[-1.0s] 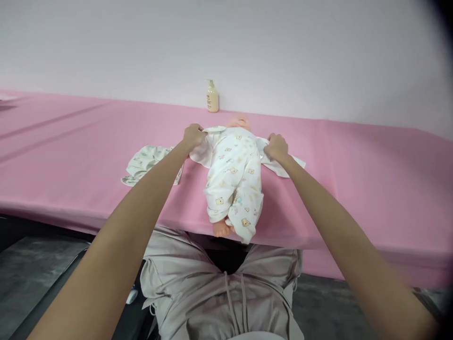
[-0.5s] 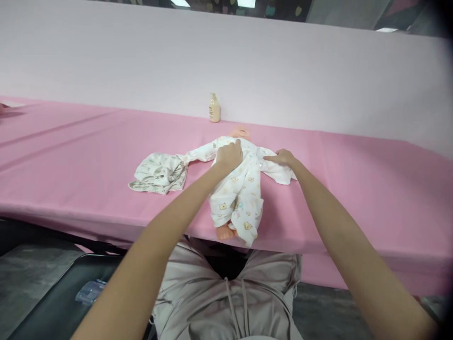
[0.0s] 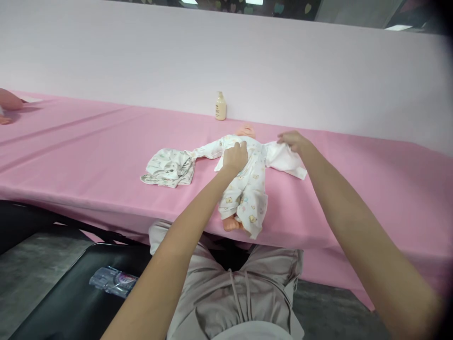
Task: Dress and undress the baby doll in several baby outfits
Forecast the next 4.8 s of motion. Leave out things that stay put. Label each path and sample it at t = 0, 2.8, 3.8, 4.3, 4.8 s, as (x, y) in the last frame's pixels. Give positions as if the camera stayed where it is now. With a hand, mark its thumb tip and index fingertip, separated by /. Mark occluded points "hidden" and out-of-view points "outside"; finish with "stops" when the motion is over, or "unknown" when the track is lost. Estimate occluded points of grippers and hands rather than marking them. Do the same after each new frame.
right hand: (276, 145)/(279, 144) (252, 137)/(245, 134) (253, 134)/(247, 133) (252, 137)/(252, 125) (244, 133)/(245, 126)

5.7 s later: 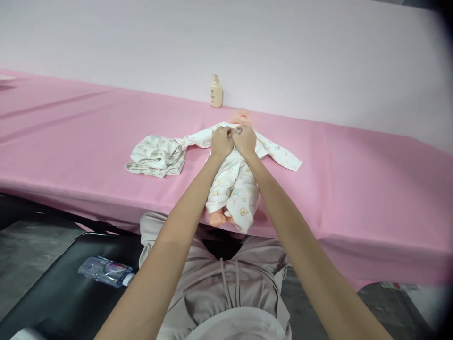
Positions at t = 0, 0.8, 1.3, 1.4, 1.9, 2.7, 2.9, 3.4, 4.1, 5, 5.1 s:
left hand: (232, 134)/(234, 136) (234, 130)/(235, 127) (234, 135)/(233, 129) (234, 135)/(233, 129) (233, 135)/(236, 130) (230, 137)/(235, 126) (231, 138)/(238, 129) (225, 137)/(232, 134) (232, 146)/(235, 145) (235, 143)/(227, 135) (233, 142)/(226, 134)
right hand: (234, 129)/(235, 131) (243, 128)/(241, 134) (238, 129)/(234, 137) (238, 128)/(234, 138) (236, 135)/(234, 137) (238, 135)/(234, 138) (239, 134)/(235, 137) (237, 144)/(235, 138) (239, 143)/(236, 141) (237, 140)/(234, 138) (240, 141)/(235, 138)

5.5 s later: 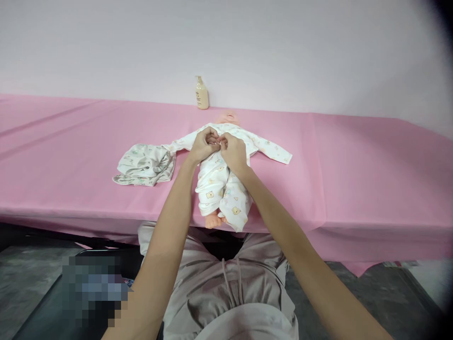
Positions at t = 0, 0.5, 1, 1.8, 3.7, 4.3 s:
left hand: (221, 149)/(217, 138) (221, 148)/(213, 137) (222, 144)/(216, 135) (220, 145)/(210, 137) (221, 148)/(221, 141) (213, 157)/(212, 152)
right hand: (225, 143)/(218, 142) (225, 144)/(220, 137) (221, 147)/(222, 134) (220, 142)/(229, 135) unknown

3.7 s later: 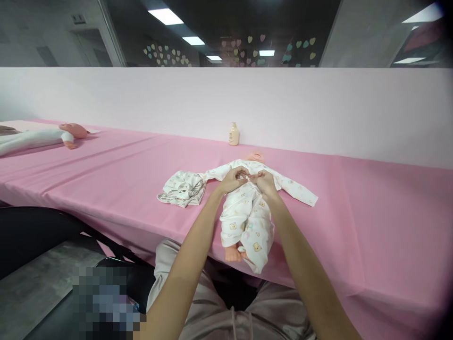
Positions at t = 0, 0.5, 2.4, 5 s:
left hand: (249, 182)/(250, 176) (241, 189)/(241, 184) (233, 183)/(236, 181) unknown

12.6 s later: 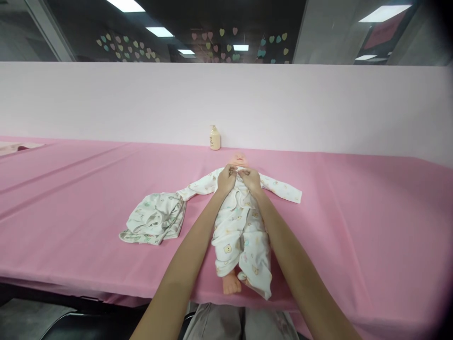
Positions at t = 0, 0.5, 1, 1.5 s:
left hand: (234, 172)/(237, 169) (233, 173)/(234, 168) (234, 174)/(234, 179) (234, 169)/(234, 174)

